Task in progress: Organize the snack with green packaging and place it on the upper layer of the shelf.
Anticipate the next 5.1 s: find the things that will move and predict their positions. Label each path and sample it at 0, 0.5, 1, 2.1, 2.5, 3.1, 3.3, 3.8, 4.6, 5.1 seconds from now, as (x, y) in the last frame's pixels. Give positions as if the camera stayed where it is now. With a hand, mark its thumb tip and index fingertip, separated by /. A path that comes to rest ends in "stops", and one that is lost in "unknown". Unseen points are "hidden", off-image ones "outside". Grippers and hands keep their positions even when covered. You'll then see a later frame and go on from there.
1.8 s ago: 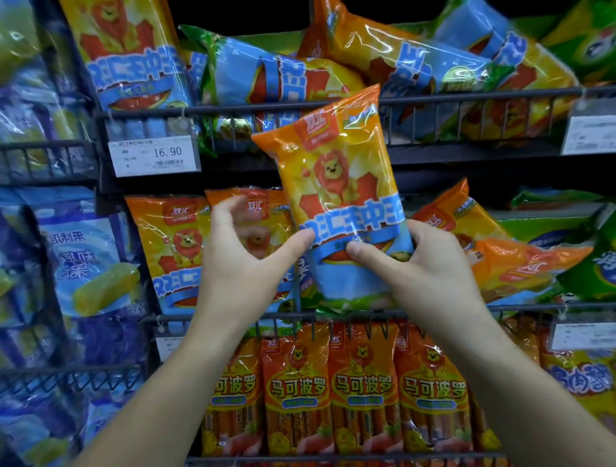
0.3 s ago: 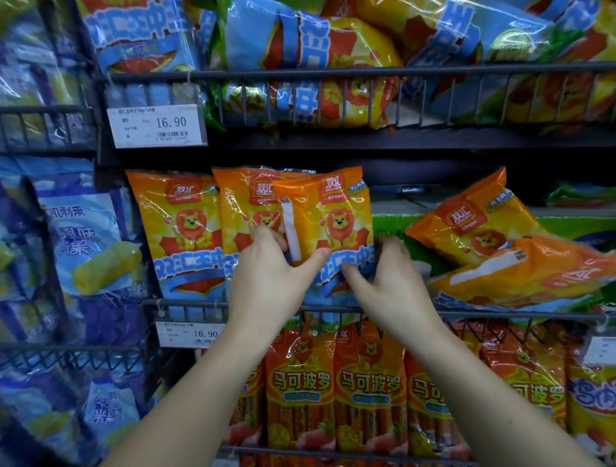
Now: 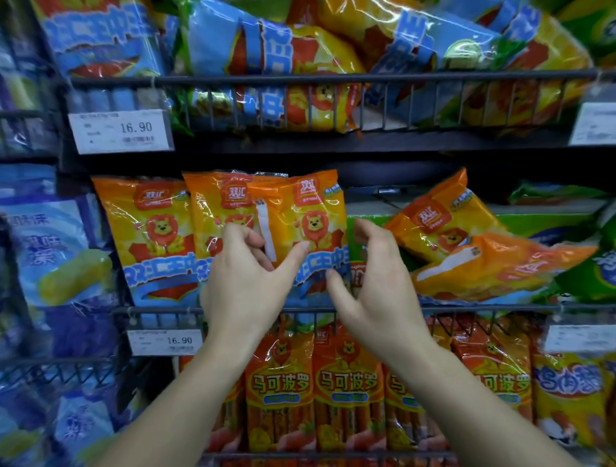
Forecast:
orange and blue lion sausage pack: (305, 241) (287, 248) stops
orange and blue lion sausage pack: (501, 270) (501, 270) (473, 262) (394, 235) (393, 239) (405, 243) stops
orange and blue lion sausage pack: (445, 223) (445, 223) (445, 223) (485, 241) (496, 225) (492, 243) (492, 245) (486, 245) stops
green corn sausage pack: (595, 268) (595, 268) (595, 268) (595, 268) (595, 268) (595, 268) (595, 268) (595, 268) (595, 268) (602, 241)
left hand: (307, 237)/(261, 242) (433, 289)/(404, 258) (489, 292)/(452, 257) (409, 231)/(384, 217) (399, 223)/(381, 217) (411, 224)/(386, 236) (410, 231)/(382, 243) (431, 242)/(403, 205) outside/(589, 218) outside
right hand: (326, 268)/(355, 215) (438, 289)/(432, 251) (547, 288)/(539, 278) (481, 245)/(488, 235) (503, 226)/(507, 230) (505, 236)/(508, 239) (507, 236)/(514, 237) (544, 250)/(566, 225) outside outside

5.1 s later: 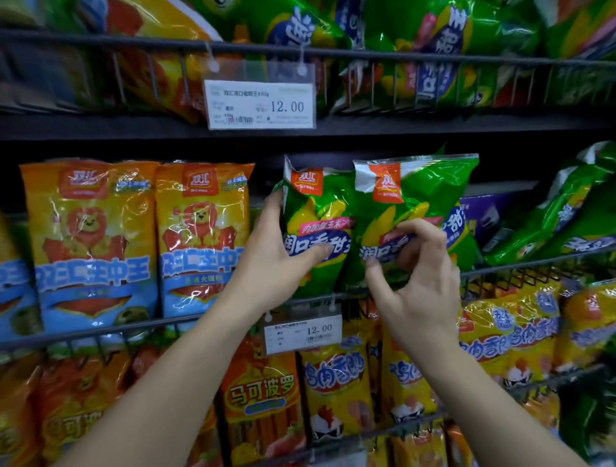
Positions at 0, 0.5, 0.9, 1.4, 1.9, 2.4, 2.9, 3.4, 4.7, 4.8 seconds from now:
green corn sausage pack: (318, 231) (305, 225) (304, 225) (298, 222) (301, 227) (309, 219) (294, 235) stops
green corn sausage pack: (404, 220) (391, 212) (377, 209) (368, 204) (368, 209) (383, 216) (416, 229) (388, 223) (369, 214) (370, 213)
green corn sausage pack: (460, 231) (460, 231) (460, 231) (460, 231) (460, 231) (460, 231) (460, 231) (500, 223) (500, 189) (499, 184)
left hand: (332, 243)/(302, 183) (319, 213)/(274, 170) (317, 209)/(270, 160) (316, 207)/(261, 166) (329, 220)/(267, 175) (360, 244)/(311, 185) (427, 240)/(413, 217) (416, 215)/(341, 187) (376, 199)/(347, 207) (376, 195)/(348, 205)
right hand: (372, 257)/(399, 229) (350, 246)/(382, 189) (344, 244)/(368, 187) (342, 234)/(356, 170) (340, 239)/(357, 172) (386, 273)/(407, 218) (457, 260)/(478, 223) (439, 241)/(452, 199) (470, 195)/(481, 185) (473, 190)/(482, 182)

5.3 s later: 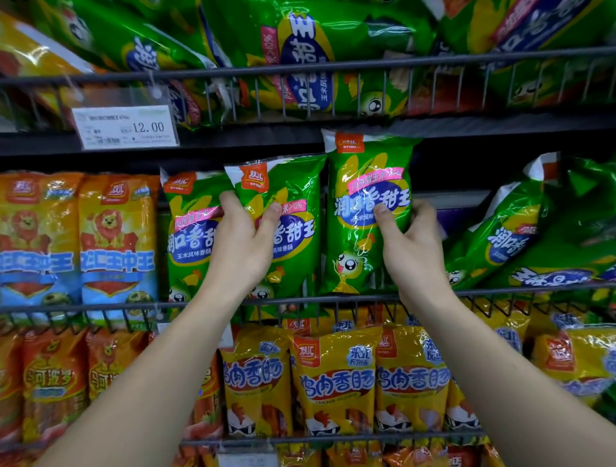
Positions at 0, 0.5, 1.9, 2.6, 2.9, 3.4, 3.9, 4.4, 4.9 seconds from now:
green corn sausage pack: (501, 231) (501, 231) (501, 231) (501, 231) (501, 231) (506, 230) (507, 223) (510, 191) (499, 209)
green corn sausage pack: (563, 250) (563, 250) (563, 250) (563, 250) (563, 250) (563, 250) (563, 250) (563, 250) (569, 238)
left hand: (273, 199)/(246, 198) (284, 215)/(258, 205) (294, 288)/(250, 234) (327, 302)/(291, 258) (455, 294)/(421, 249) (503, 263)/(452, 222) (496, 254)/(463, 228) (501, 209)/(478, 193) (481, 222)/(468, 209)
right hand: (381, 203)/(397, 200) (395, 214)/(410, 199) (342, 261)/(349, 213) (437, 287)/(453, 252) (540, 288)/(557, 250) (598, 300)/(607, 258) (594, 286)/(599, 257) (570, 281)/(608, 251) (565, 271)/outside

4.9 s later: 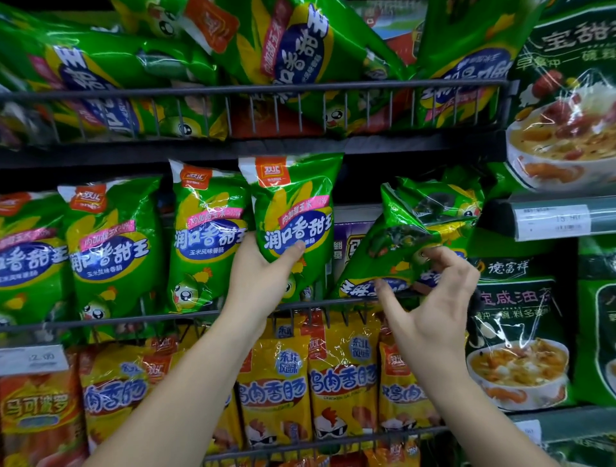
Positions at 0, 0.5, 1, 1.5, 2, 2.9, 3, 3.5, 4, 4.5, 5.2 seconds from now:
green corn sausage pack: (294, 226) (275, 242) (272, 245) (272, 247) (273, 229) stops
green corn sausage pack: (390, 250) (382, 250) (370, 244) (362, 226) (377, 213) (314, 242) (307, 242) (307, 236) (339, 232) (398, 233) (377, 242)
left hand: (303, 238)/(284, 226) (284, 253)/(260, 283) (282, 261)/(253, 281) (281, 264)/(253, 283) (283, 248)/(245, 216) (318, 232)/(307, 212) (305, 229)/(293, 211) (286, 224)/(278, 214) (317, 261)/(326, 262) (350, 262)/(305, 205) (378, 291)/(354, 240)
right hand: (379, 281)/(422, 253) (359, 280)/(409, 244) (334, 270)/(381, 223) (336, 241)/(384, 178) (355, 230)/(405, 158) (323, 294)/(361, 212) (331, 297)/(370, 222) (360, 277)/(369, 260) (391, 255)/(398, 236) (431, 225)/(465, 187) (416, 219)/(454, 182)

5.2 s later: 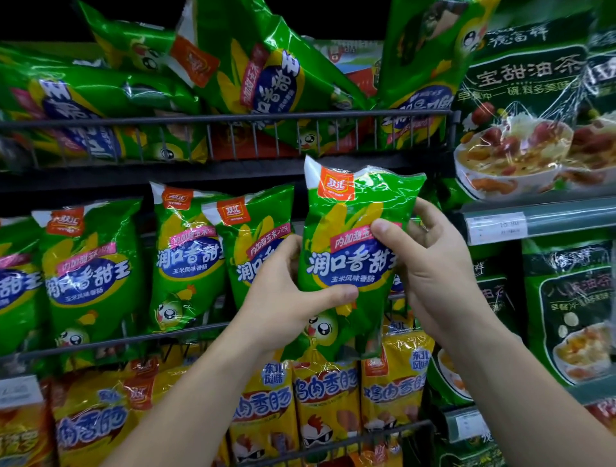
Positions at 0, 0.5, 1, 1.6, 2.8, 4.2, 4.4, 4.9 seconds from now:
green corn sausage pack: (351, 252) (346, 225) (349, 208) (338, 228) (336, 241) (328, 242) (328, 240) (330, 225)
green corn sausage pack: (401, 239) (401, 239) (401, 239) (401, 239) (401, 239) (432, 237) (446, 226) (554, 187)
left hand: (355, 296)/(331, 251) (359, 261)/(322, 219) (355, 243)/(331, 201) (331, 227)/(302, 192) (328, 245)/(301, 191) (361, 280)/(357, 244) (363, 277)/(358, 240) (414, 270)/(370, 221)
right hand: (382, 231)/(412, 198) (364, 254)/(373, 212) (355, 227)/(374, 195) (345, 244)/(362, 212) (342, 260)/(369, 210) (384, 259)/(407, 232) (386, 250)/(413, 219) (437, 206)/(468, 186)

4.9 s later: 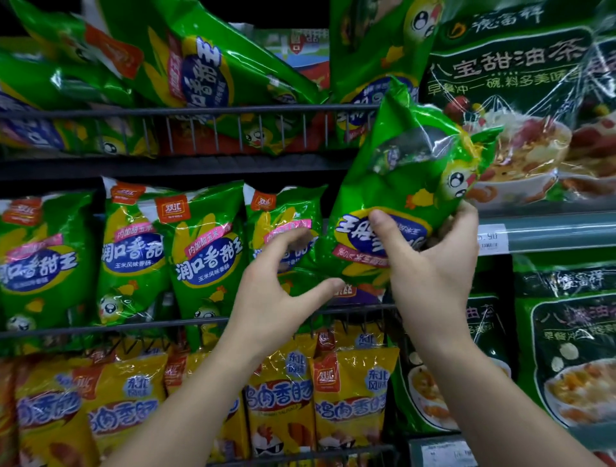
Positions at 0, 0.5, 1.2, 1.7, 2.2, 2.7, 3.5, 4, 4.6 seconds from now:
green corn sausage pack: (399, 197) (307, 232) (52, 327) outside (200, 301) (379, 214) (365, 230) (362, 244) (356, 247)
left hand: (346, 283)/(315, 226) (321, 282)/(293, 245) (232, 280)/(198, 212) (255, 310)/(244, 231) (314, 297)/(290, 223) (374, 258)/(347, 208) (358, 238)/(320, 198) (341, 235)/(316, 202) (333, 235)/(314, 198)
right hand: (377, 213)/(422, 191) (343, 244)/(378, 235) (314, 295)/(390, 262) (235, 367)/(267, 302) (325, 280)/(359, 244) (369, 221)/(388, 189) (352, 231)/(368, 210) (350, 243)/(397, 196) (367, 242)/(416, 195)

